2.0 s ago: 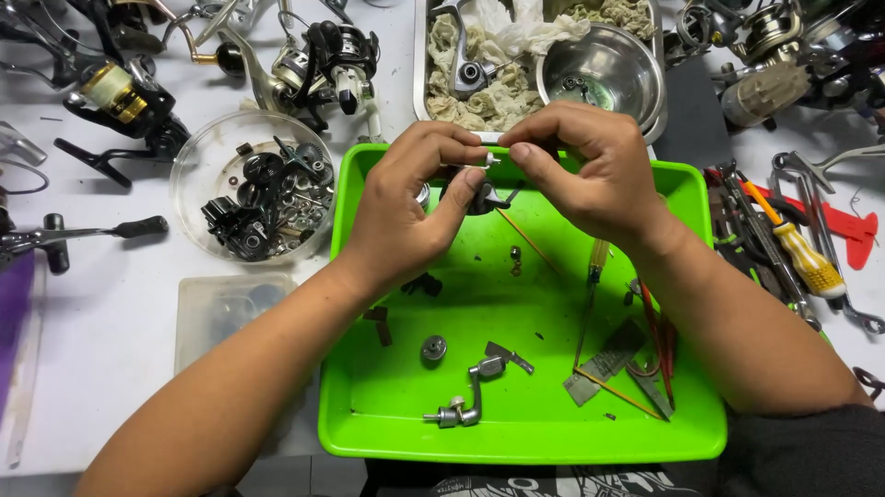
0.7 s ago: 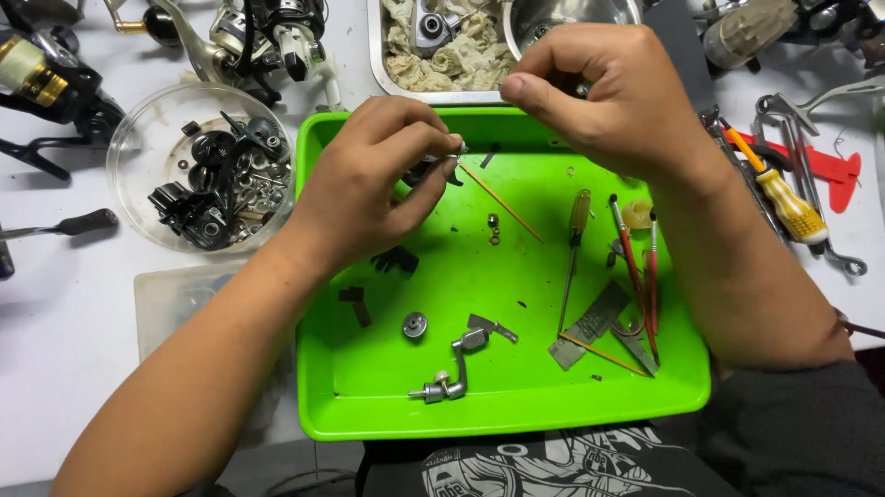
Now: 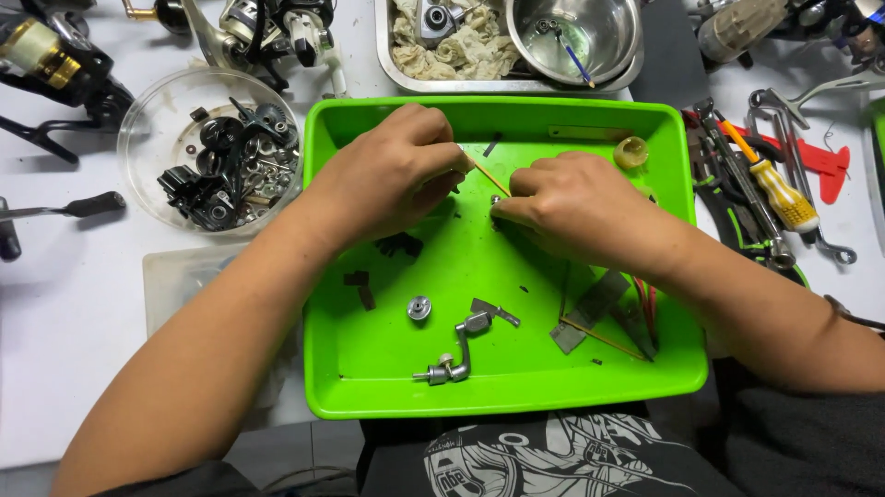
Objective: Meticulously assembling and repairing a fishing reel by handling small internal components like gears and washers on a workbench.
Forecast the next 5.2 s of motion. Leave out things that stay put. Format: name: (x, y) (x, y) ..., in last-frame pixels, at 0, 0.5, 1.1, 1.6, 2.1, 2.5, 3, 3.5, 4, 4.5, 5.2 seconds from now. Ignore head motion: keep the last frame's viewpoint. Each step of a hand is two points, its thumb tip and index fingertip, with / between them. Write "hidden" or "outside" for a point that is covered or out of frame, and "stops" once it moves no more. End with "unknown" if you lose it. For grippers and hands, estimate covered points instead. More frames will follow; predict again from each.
tiny brass bushing: hidden hidden (619, 196) (649, 207) (530, 191) (504, 165) (446, 113) (463, 133) (459, 127) (458, 127) (471, 198)
small dark sandpaper piece: (610, 244) (610, 244) (610, 244) (610, 244) (610, 244) (610, 244) (610, 244) (610, 244) (610, 244) (608, 244) (533, 118)
left hand: (455, 175)/(458, 169) (454, 180)/(462, 168) (450, 190)/(474, 144) (470, 162)/(490, 141) (516, 199)/(524, 179) (506, 178)/(498, 163) (446, 117)/(444, 111) (460, 133)/(454, 133) (456, 127)/(451, 124) (453, 128)/(452, 124) (464, 237)/(476, 222)
right hand: (519, 213)/(508, 209) (509, 220)/(523, 209) (628, 197)/(633, 197) (659, 204)/(653, 206) (537, 194)/(535, 197) (499, 169)/(494, 169) (571, 119)/(569, 100) (622, 164)/(628, 147) (640, 221)/(637, 203) (618, 251)/(616, 240) (537, 124)/(538, 109)

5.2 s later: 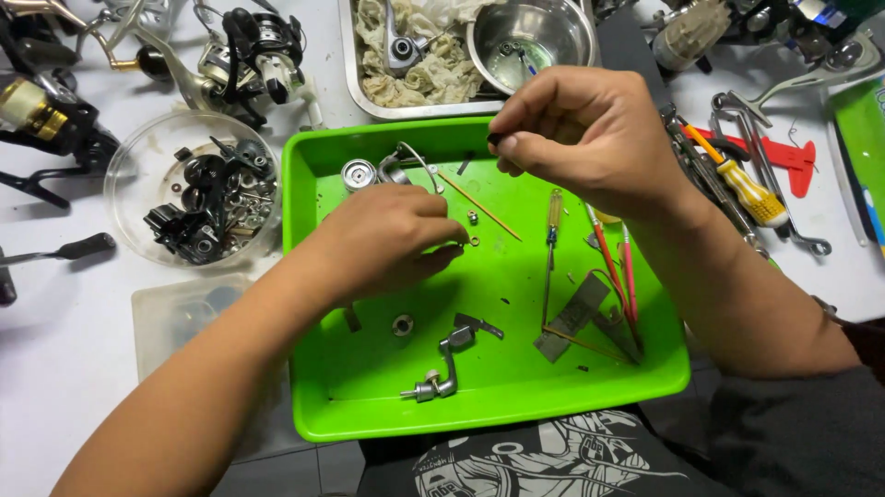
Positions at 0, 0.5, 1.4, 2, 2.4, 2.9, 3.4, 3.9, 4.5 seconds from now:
tiny brass bushing: (444, 217) (456, 255) stops
small dark sandpaper piece: (494, 139) (459, 158) (453, 169) (451, 165) (445, 179) stops
left hand: (444, 254)/(455, 239) (453, 270)/(452, 254) (442, 173)/(450, 162) (443, 176)/(449, 160) (438, 171)/(443, 161) (440, 172)/(449, 162) stops
right hand: (498, 144)/(498, 131) (465, 169)/(459, 150) (463, 175)/(460, 162) (460, 163)/(453, 170) (457, 165)/(444, 158) (460, 173)/(451, 170) (457, 172)/(450, 176) (459, 174)/(455, 174) (460, 175)/(456, 170)

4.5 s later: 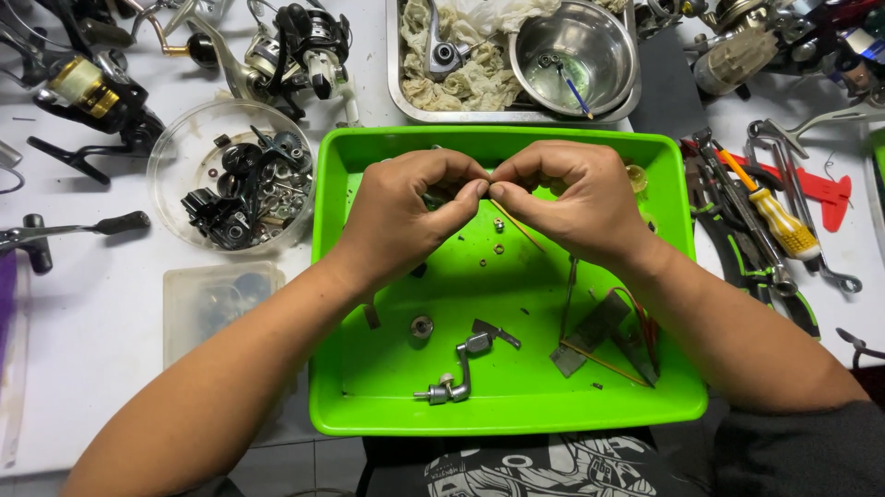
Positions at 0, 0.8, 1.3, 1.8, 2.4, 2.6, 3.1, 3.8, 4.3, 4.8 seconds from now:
tiny brass bushing: (483, 262) (483, 262) (483, 262) (483, 262) hidden hidden hidden (498, 178) stops
small dark sandpaper piece: (488, 189) (487, 189) (490, 183) (482, 182) (509, 168) (504, 172) (507, 174) (505, 180) hidden hidden
left hand: (480, 185)/(485, 176) (482, 185)/(482, 178) (479, 188)/(485, 176) (477, 191)/(481, 168) (485, 259)/(485, 242) (461, 278)/(470, 274) (463, 250)/(471, 255) (483, 179)/(493, 174) (490, 181)/(499, 173) (486, 176)/(491, 166)
right hand: (496, 185)/(493, 180) (494, 184)/(488, 181) (493, 190)/(493, 183) (492, 183)/(486, 177) (516, 168)/(520, 166) (512, 173)/(514, 170) (513, 173)/(517, 174) (509, 179)/(510, 181) (503, 170)/(502, 178) (503, 169)/(497, 171)

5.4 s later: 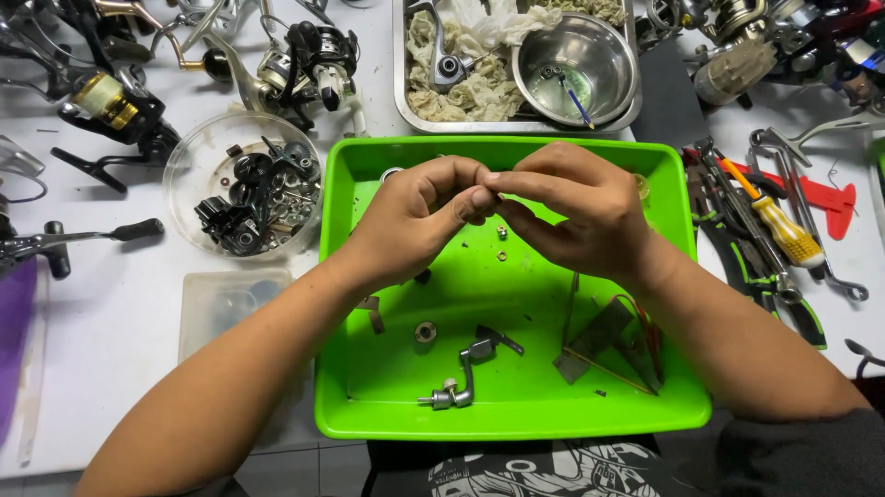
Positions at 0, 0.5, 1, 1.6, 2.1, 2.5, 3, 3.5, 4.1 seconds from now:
tiny brass bushing: (495, 191) (509, 176) (505, 184) (501, 185) (512, 171) (514, 171) hidden hidden hidden
left hand: (486, 193)/(496, 192) (485, 194)/(517, 168) (479, 191)/(518, 174) (485, 194)/(520, 173) (472, 187)/(520, 165) (471, 185)/(524, 164) (477, 198)/(525, 179) stops
right hand: (497, 193)/(487, 180) (516, 171)/(511, 164) (511, 181)/(509, 176) (508, 182)/(505, 178) (521, 170)/(519, 166) (522, 171)/(517, 165) (500, 188)/(497, 184) (509, 188)/(504, 186) (502, 192)/(496, 190)

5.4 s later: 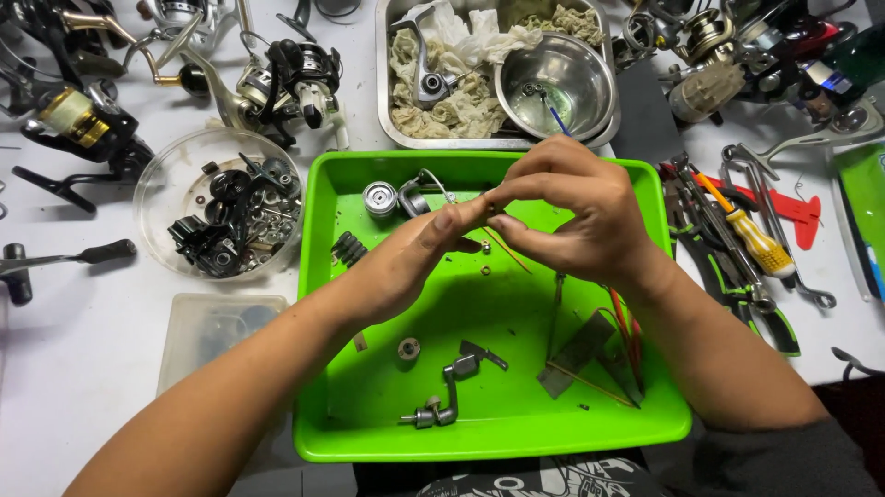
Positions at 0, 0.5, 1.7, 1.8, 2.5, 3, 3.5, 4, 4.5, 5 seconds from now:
left hand: (447, 208)/(507, 193) (482, 224)/(496, 214) (468, 222)/(514, 215) (464, 214)/(513, 206) (451, 204)/(512, 221) (458, 203)/(529, 227) (450, 198)/(520, 216) (456, 207)/(506, 232) (486, 221)/(513, 203) (485, 218)/(490, 220)
right hand: (496, 211)/(492, 200) (487, 220)/(486, 209) (482, 217)/(479, 217) (486, 216)/(483, 212) (489, 215)/(487, 209) (477, 227)/(475, 219) (478, 226)/(479, 217) (487, 212)/(487, 198) (481, 217)/(486, 201) (482, 211)/(484, 204)

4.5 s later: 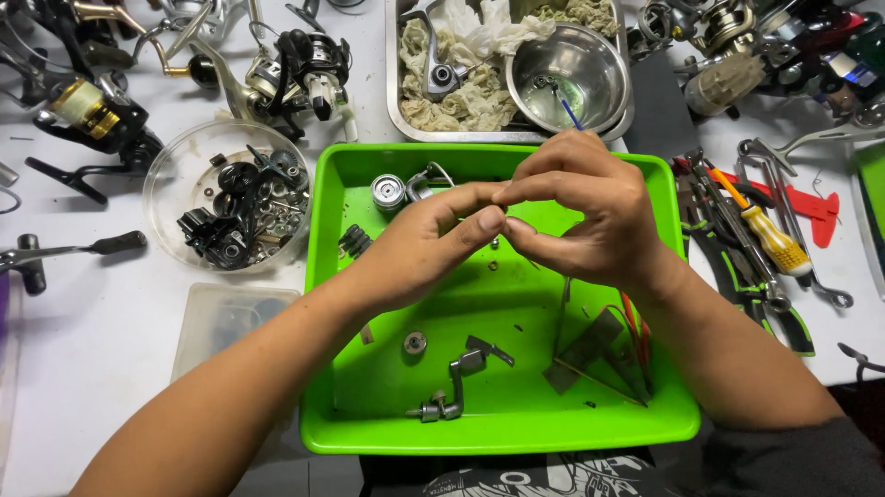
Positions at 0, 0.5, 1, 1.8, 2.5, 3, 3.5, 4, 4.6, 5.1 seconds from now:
left hand: (499, 216)/(526, 198) (498, 213)/(503, 215) (500, 215)/(500, 213) (451, 185)/(535, 216) (430, 171)/(524, 179) (435, 171)/(525, 175) (432, 171)/(530, 181) (442, 176)/(524, 215) (433, 160)/(523, 173) (439, 171)/(533, 199)
right hand: (494, 211)/(499, 195) (494, 206)/(497, 199) (497, 206)/(499, 196) (489, 206)/(492, 201) (504, 185)/(512, 179) (503, 183)/(508, 177) (488, 194)/(494, 188) (469, 211)/(476, 204) (494, 194)/(499, 178) (479, 200)/(482, 194)

